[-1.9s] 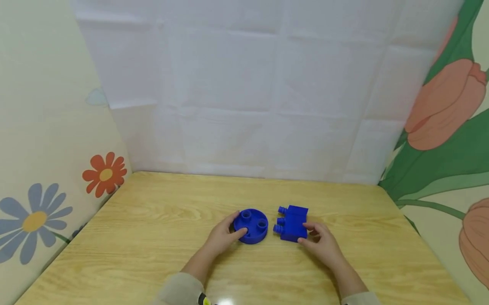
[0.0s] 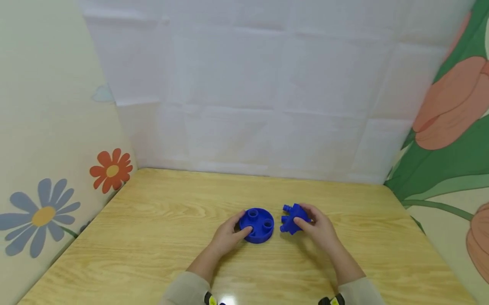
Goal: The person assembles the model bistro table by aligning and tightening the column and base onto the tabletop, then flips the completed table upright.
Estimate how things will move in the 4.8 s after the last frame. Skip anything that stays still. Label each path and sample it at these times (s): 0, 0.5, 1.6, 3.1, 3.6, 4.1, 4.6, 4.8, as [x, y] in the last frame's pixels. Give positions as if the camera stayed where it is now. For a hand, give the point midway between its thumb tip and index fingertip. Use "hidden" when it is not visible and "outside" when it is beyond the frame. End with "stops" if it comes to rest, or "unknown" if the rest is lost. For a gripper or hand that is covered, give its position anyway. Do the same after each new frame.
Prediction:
blue threaded table leg: [296, 220] [276, 211] [268, 211] [274, 213] [275, 216] [274, 217] stops
right hand: [280, 210] [256, 202] [251, 201] [262, 206] [268, 210] [260, 213] stops

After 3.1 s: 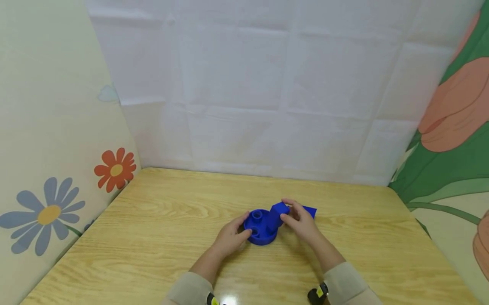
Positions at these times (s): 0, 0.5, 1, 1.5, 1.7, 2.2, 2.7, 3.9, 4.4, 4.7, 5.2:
right hand: [265, 207] [271, 211] [263, 214] [261, 214] [264, 213] [254, 213] [251, 210] [254, 205] [262, 207] stops

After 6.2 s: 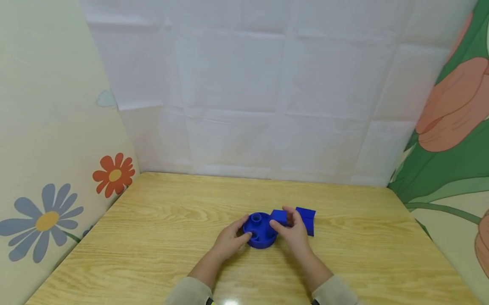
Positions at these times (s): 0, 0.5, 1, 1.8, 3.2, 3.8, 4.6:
blue threaded table leg: [277, 220] [278, 219] [279, 220] [280, 220] [255, 224] [253, 223] [250, 220]
blue threaded table leg: [309, 227] [309, 227] [309, 227] [302, 225] [297, 224] [295, 224] [299, 220]
left hand: [235, 222] [236, 222] [235, 222] [259, 213] [242, 217] [245, 215] [236, 215]
right hand: [261, 213] [262, 213] [263, 213] [297, 216] [290, 223] [286, 225] [288, 218]

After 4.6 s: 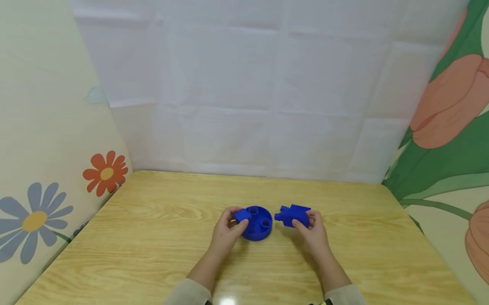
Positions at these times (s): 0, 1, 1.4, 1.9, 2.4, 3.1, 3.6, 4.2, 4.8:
blue threaded table leg: [293, 218] [274, 214] [274, 214] [272, 216] [272, 217] [267, 218] [264, 215] [265, 212] [269, 212]
right hand: [283, 216] [257, 209] [255, 210] [260, 206] [256, 211] [255, 214] [248, 208] [245, 205] [254, 205]

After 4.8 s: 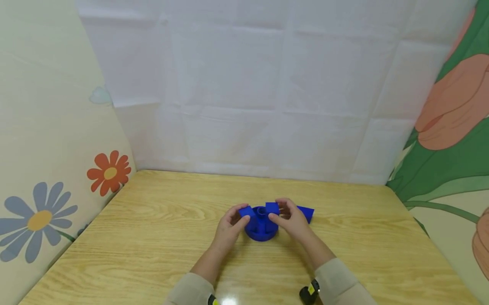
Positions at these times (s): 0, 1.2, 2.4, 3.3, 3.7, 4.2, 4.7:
left hand: [233, 209] [233, 209] [233, 209] [233, 209] [233, 209] [232, 208] [225, 201]
right hand: [256, 206] [264, 212] [262, 215] stops

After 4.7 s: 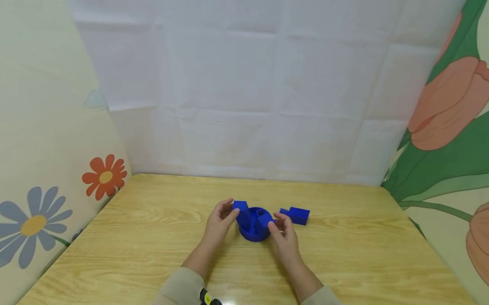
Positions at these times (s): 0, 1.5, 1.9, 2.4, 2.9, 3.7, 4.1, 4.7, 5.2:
blue threaded table leg: [241, 213] [244, 208] [246, 204] [248, 204] [255, 203] [259, 204] stops
blue threaded table leg: [264, 222] [262, 223] [255, 223] stops
blue threaded table leg: [297, 215] [296, 215] [298, 216] [299, 215] [287, 215] [277, 213] [277, 214] stops
left hand: [221, 203] [244, 219] [236, 218] stops
right hand: [257, 217] [286, 212] [285, 216] [284, 210] [276, 205] [261, 204] [259, 207] [264, 208] [268, 211]

